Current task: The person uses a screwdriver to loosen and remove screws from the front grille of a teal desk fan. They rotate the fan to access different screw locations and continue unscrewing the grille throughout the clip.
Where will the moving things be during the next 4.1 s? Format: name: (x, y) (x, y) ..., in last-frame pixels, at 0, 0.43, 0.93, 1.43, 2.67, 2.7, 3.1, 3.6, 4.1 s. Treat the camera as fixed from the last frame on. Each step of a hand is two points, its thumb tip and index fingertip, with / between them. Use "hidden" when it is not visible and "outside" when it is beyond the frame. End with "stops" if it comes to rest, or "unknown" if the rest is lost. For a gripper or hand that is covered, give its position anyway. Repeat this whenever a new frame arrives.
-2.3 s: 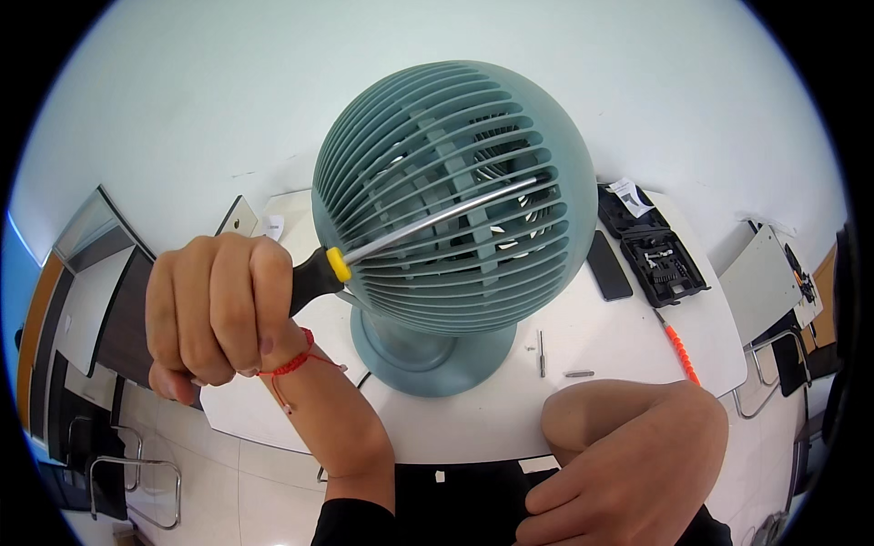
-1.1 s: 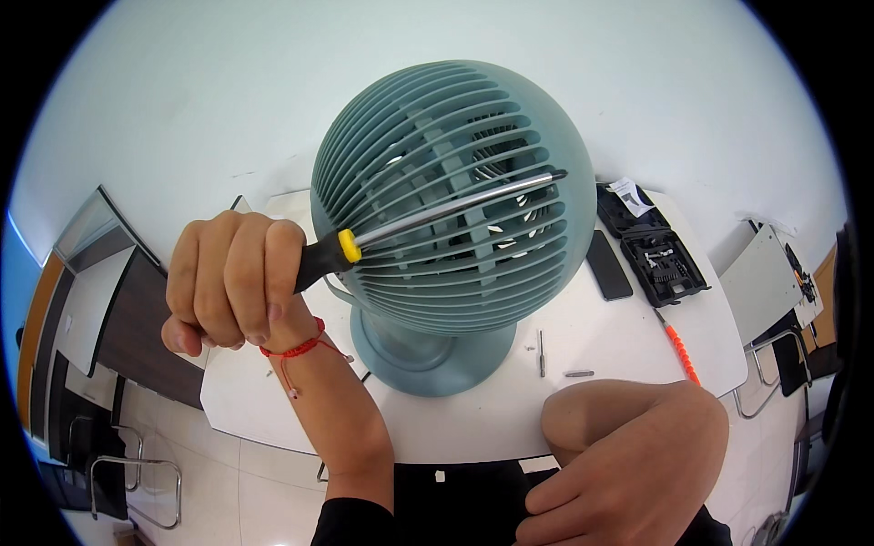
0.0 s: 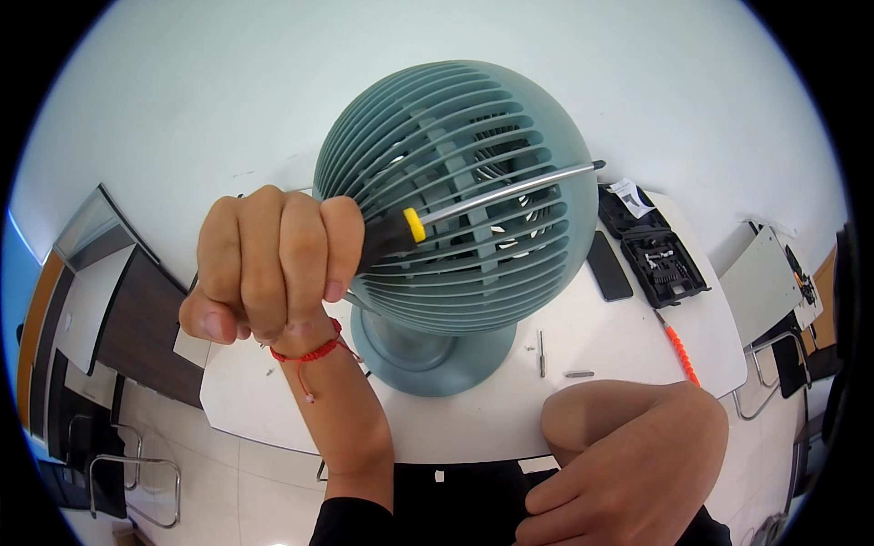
black and yellow screwdriver: (415, 225) (467, 213) (530, 273) (433, 306) (201, 227) (204, 225) (230, 199) (195, 291) (317, 356)
left hand: (230, 330)/(236, 302) (262, 335)/(257, 299) (375, 395)/(320, 353) (244, 421)/(218, 366) (104, 302)/(136, 330) (105, 299)/(137, 326) (98, 291)/(137, 328) (66, 411)/(109, 424) (82, 346)/(113, 367)
right hand: outside/(589, 535) outside/(587, 535) (588, 543)/(605, 527) (590, 540)/(597, 530) outside/(602, 543) outside/(601, 544) outside/(599, 543) outside/(594, 545) (592, 535)/(589, 532)

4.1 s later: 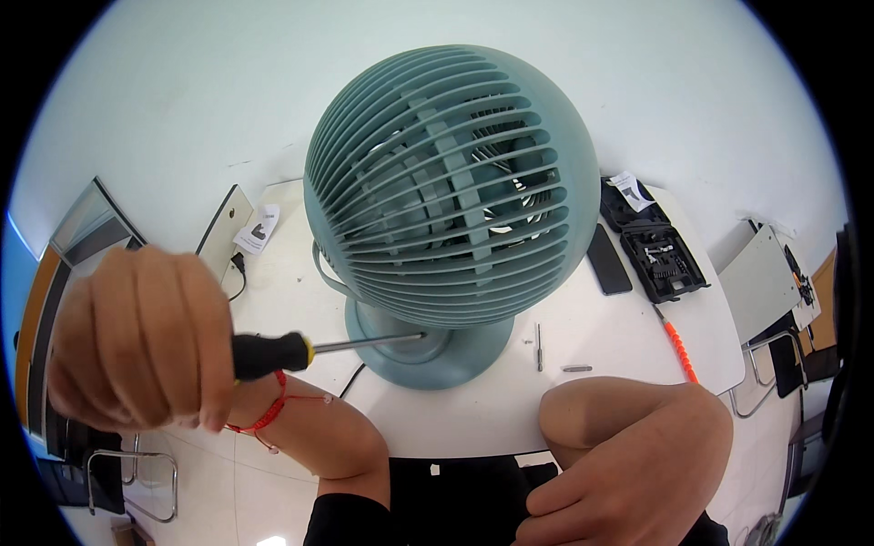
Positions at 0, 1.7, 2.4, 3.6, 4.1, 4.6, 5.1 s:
black and yellow screwdriver: (307, 351) (235, 172) (272, 159) (304, 155) (325, 208) (343, 260) (350, 290)
left hand: (70, 347)/(100, 367) (130, 259)/(148, 277) (131, 259)/(163, 262) (185, 191)/(203, 225) (193, 157)/(202, 202) (171, 148)/(184, 206) (155, 159)/(179, 232)
right hand: (589, 534)/(587, 530) outside/(597, 544) outside/(597, 543) (590, 524)/(582, 527) outside/(591, 538) outside/(597, 543) (590, 528)/(582, 528)

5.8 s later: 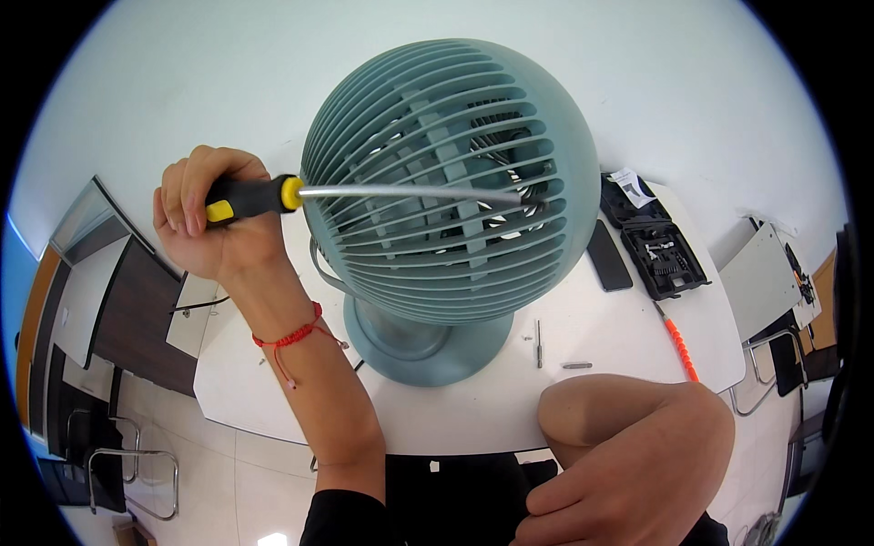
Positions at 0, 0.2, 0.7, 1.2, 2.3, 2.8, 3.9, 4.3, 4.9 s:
black and yellow screwdriver: (292, 192) (283, 168) (277, 147) (282, 146) (295, 159) (315, 205) (346, 290) (343, 293) (313, 187)
left hand: (156, 193)/(173, 231) (168, 205)/(187, 232) (201, 213)/(216, 229) (215, 215)/(224, 227) (189, 190)/(206, 217) (170, 182)/(193, 222) (122, 223)/(172, 270) (116, 224)/(165, 277) (167, 178)/(186, 223)
right hand: outside/(595, 542) outside/(589, 539) outside/(593, 543) (589, 542)/(584, 534) (589, 530)/(582, 529) (589, 541)/(583, 533) (590, 527)/(581, 530) (592, 541)/(585, 536) (586, 535)/(579, 530)

